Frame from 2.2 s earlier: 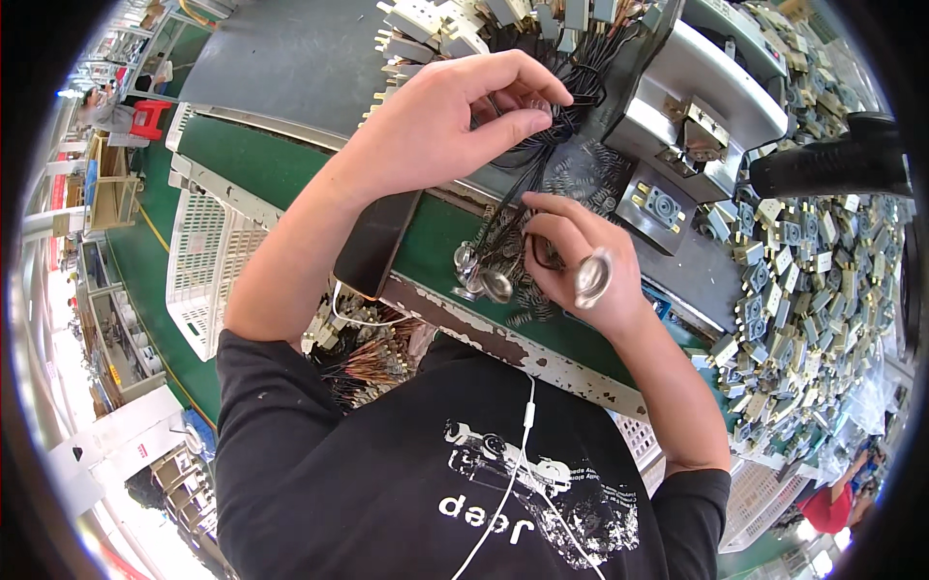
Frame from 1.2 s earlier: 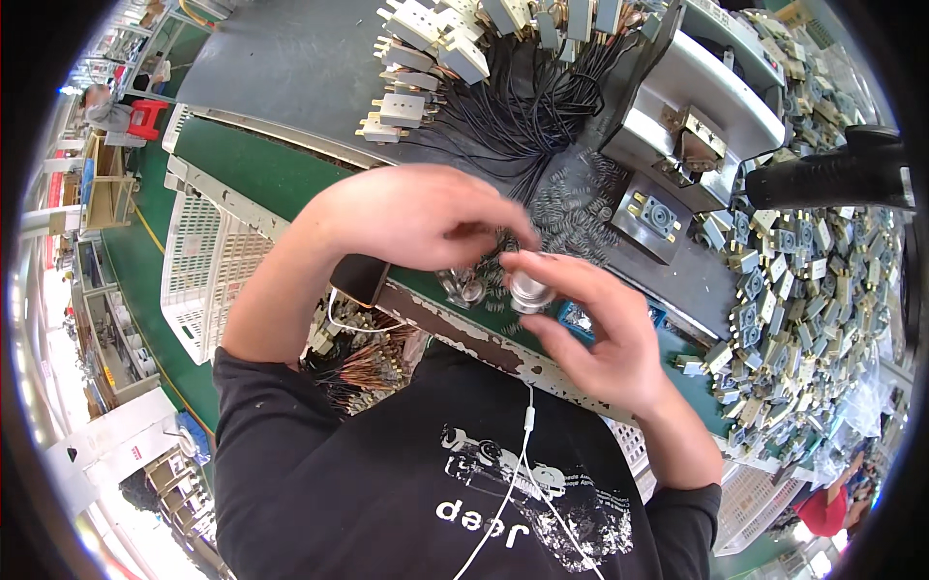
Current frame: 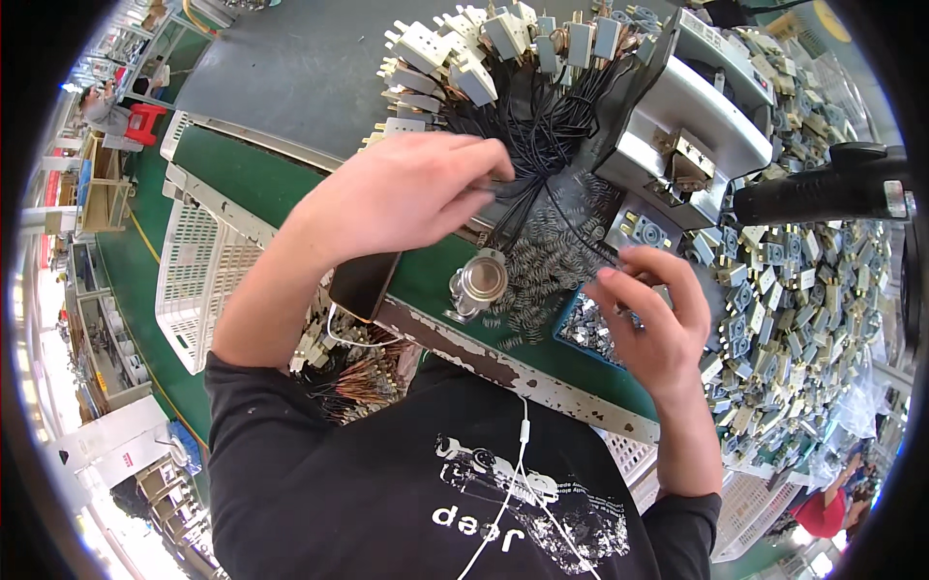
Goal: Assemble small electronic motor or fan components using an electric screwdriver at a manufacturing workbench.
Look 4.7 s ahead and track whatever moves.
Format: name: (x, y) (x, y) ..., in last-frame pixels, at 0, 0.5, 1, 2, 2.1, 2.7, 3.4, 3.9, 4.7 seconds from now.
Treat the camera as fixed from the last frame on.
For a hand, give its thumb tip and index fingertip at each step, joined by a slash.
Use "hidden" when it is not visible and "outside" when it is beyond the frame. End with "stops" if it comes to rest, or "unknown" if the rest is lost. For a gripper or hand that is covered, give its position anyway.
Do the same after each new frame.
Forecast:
round metal cap with black wire: hidden (591, 332) (624, 324) (686, 306) (689, 306) (644, 341) (643, 339) (645, 342) (683, 292)
left hand: (480, 202)/(499, 184) (565, 161)/(580, 152) (629, 224)/(643, 214) (605, 269)/(619, 258) (607, 267)/(620, 258) (587, 296)/(598, 284) (588, 296)/(597, 284) (589, 297)/(599, 284) (611, 274)/(621, 260)
right hand: (589, 292)/(608, 269) (586, 288)/(544, 285) (627, 326)/(622, 288) (661, 317)/(676, 278) (666, 320)/(683, 277) (677, 233)/(681, 223) (683, 253)/(684, 230) (659, 246)/(663, 236) (666, 299)/(662, 266)

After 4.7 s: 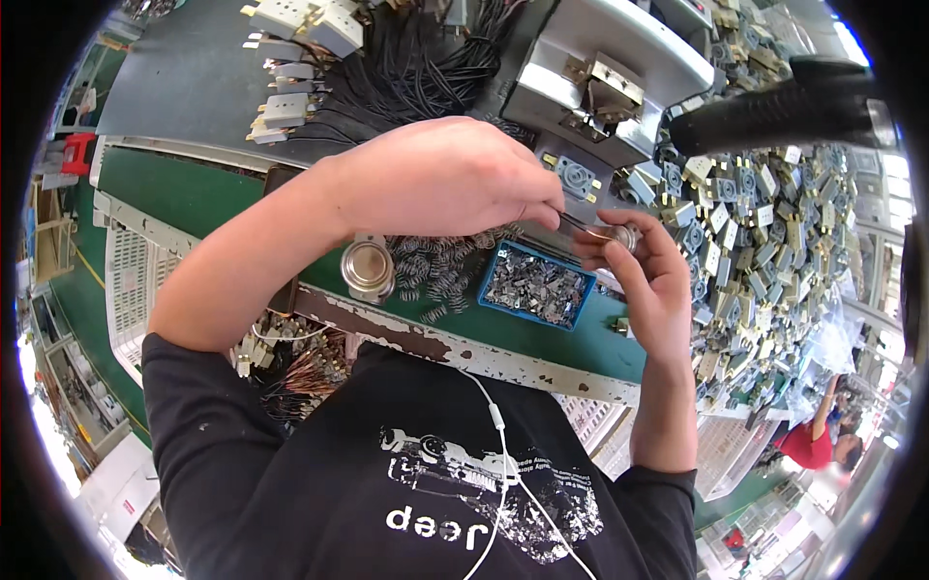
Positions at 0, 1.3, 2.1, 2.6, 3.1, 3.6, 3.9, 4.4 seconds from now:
black electric screwdriver: (781, 115) (781, 115) (781, 115) (781, 115) (800, 139) (798, 89) (778, 58) (797, 144)
round metal cap with black wire: (624, 236) (591, 224) (555, 239) (576, 174) stops
left hand: (532, 224)/(544, 207) (514, 218)/(524, 203) (512, 247)/(574, 228) (551, 184)/(579, 160) (549, 185)/(569, 162) (548, 187)/(574, 167) stops
right hand: (606, 246)/(599, 209) (586, 241)/(580, 190) (587, 226)/(611, 173) (819, 118)/(866, 110) unknown

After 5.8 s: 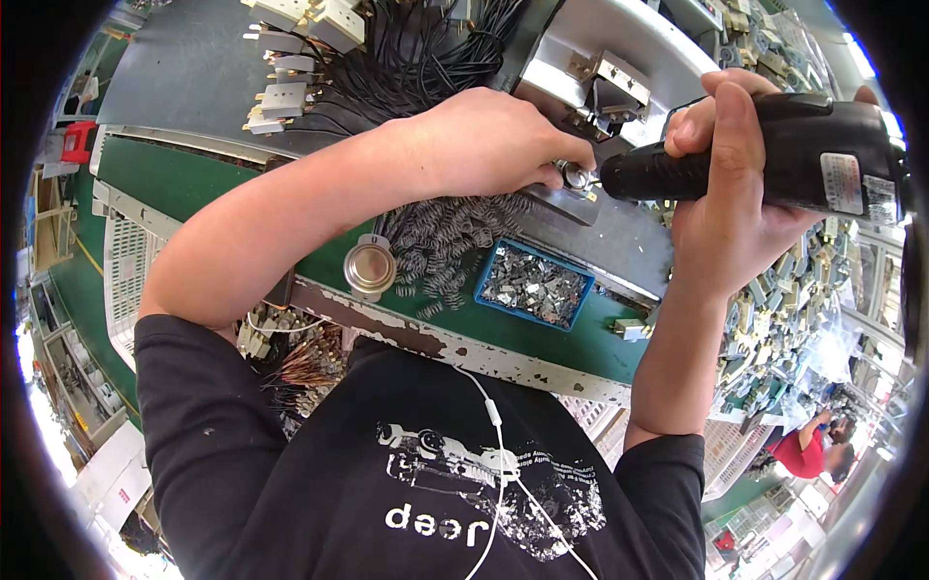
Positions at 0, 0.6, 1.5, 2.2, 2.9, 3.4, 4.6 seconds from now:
black electric screwdriver: (762, 159) (776, 206) (800, 121) (798, 103) (778, 60) (798, 144) (712, 111)
left hand: (550, 188)/(574, 165) (532, 267)/(533, 262) (535, 291)/(557, 287) (540, 283)/(564, 282) (552, 163)/(556, 149) (541, 189)/(544, 178) (545, 187)/(551, 154)
right hand: (720, 95)/(837, 82) (820, 147)/(802, 108) unknown

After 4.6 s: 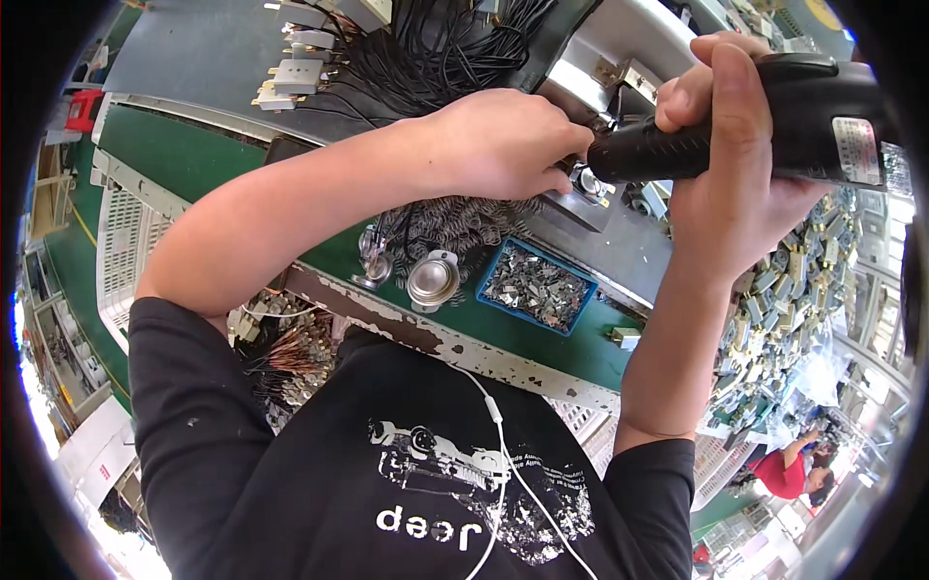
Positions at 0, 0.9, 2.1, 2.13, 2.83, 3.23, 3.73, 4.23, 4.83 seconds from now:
black electric screwdriver: (748, 133) (814, 206) (806, 145) stops
round metal cap with black wire: (433, 280) (433, 280) (433, 280) (433, 280) (433, 280) (433, 280) (614, 291) hidden hidden
grey plug housing with brass pins: hidden hidden (631, 229) (630, 228) (602, 190) (581, 173) (590, 183) stops
left hand: (557, 187)/(565, 155) (549, 207)/(578, 186) (478, 146)/(485, 134) (476, 146)/(482, 134) (535, 78)/(537, 53) (520, 69)/(532, 43) (470, 79)/(487, 57) (396, 186)/(387, 183) (587, 183)/(593, 165)
right hand: (712, 58)/(709, 45) (848, 154)/(855, 136) (605, 245)/(646, 184) (606, 245)/(647, 184) (595, 208)/(601, 167) (593, 196)/(591, 160) (556, 278)/(569, 259) (513, 292)/(518, 267) (589, 252)/(593, 227)

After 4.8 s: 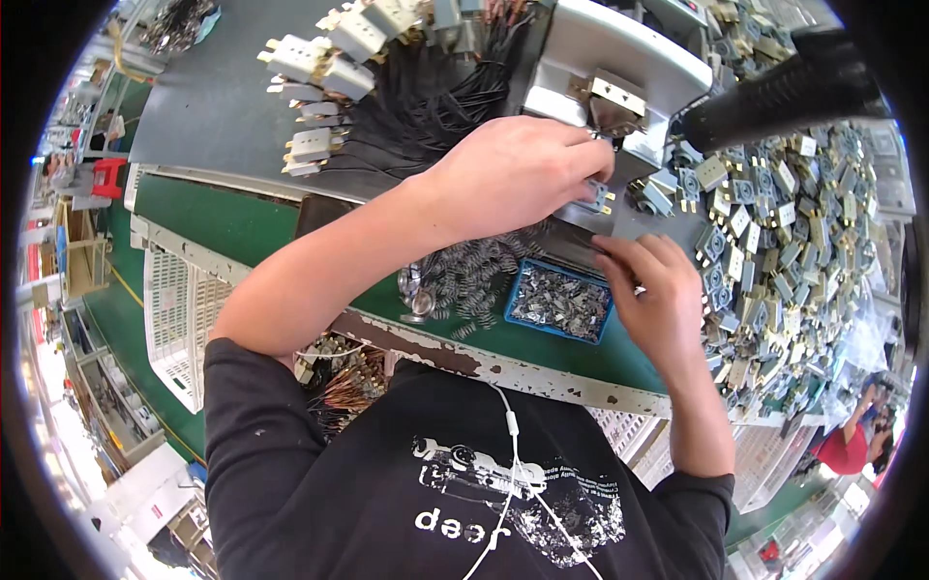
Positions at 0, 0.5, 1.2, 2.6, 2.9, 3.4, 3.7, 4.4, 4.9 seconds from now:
black electric screwdriver: (777, 99) (777, 99) (777, 99) (777, 99) (777, 99) (777, 99) (781, 102) (784, 99) (764, 64)
round metal cap with black wire: hidden (639, 303) (618, 249) (613, 245) (585, 262) (598, 193) stops
left hand: (586, 198)/(588, 180) (581, 221)/(589, 199) (545, 232)/(556, 217) (548, 254)/(542, 232) (548, 271)/(547, 233) (577, 205)/(598, 177) (567, 202)/(584, 182) stops
right hand: (603, 262)/(602, 238) (609, 292)/(620, 259) (623, 250)/(601, 221) (607, 264)/(622, 210) (588, 283)/(573, 243) (762, 235)/(794, 176) unknown

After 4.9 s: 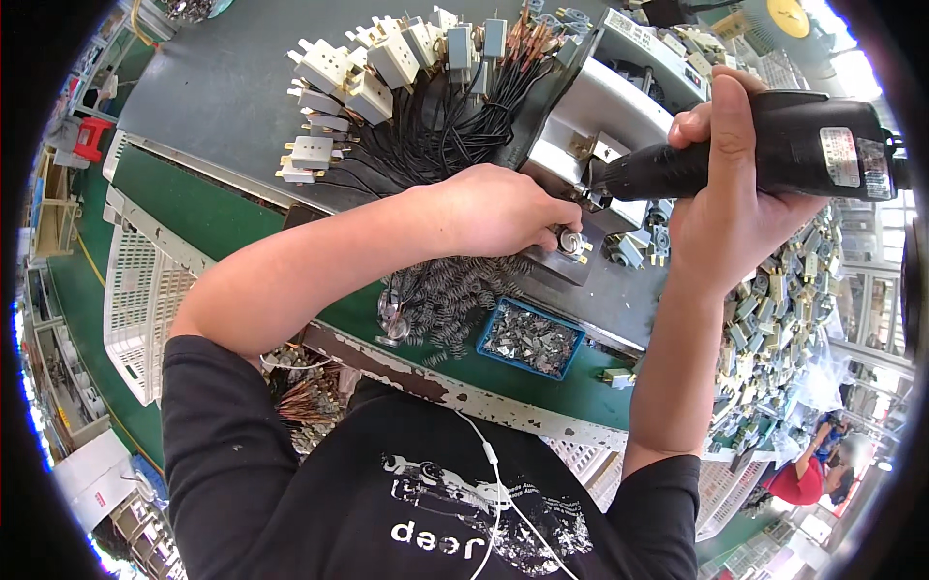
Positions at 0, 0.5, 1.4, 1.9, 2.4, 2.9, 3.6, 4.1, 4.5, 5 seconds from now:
black electric screwdriver: (755, 154) (730, 101) (739, 223) (730, 219) (716, 223) (715, 272) (770, 195) (763, 176) (746, 150) (741, 137)
left hand: (544, 247)/(560, 227) (543, 245)/(567, 228) (550, 244)/(570, 225) (549, 249)/(565, 226) (547, 247)/(565, 226) (552, 269)/(573, 258) (529, 351)/(542, 343) (535, 354)/(551, 343) (534, 351)/(555, 341) (539, 309)/(552, 303)
right hand: (724, 83)/(751, 76) (719, 97)/outside (726, 160)/(738, 150) (695, 161)/(755, 142) (679, 172)/(696, 153) (772, 209)/(769, 164) (781, 134)/(799, 131) (739, 108)/(800, 134) (708, 87)/(788, 89) (690, 86)/(769, 93)

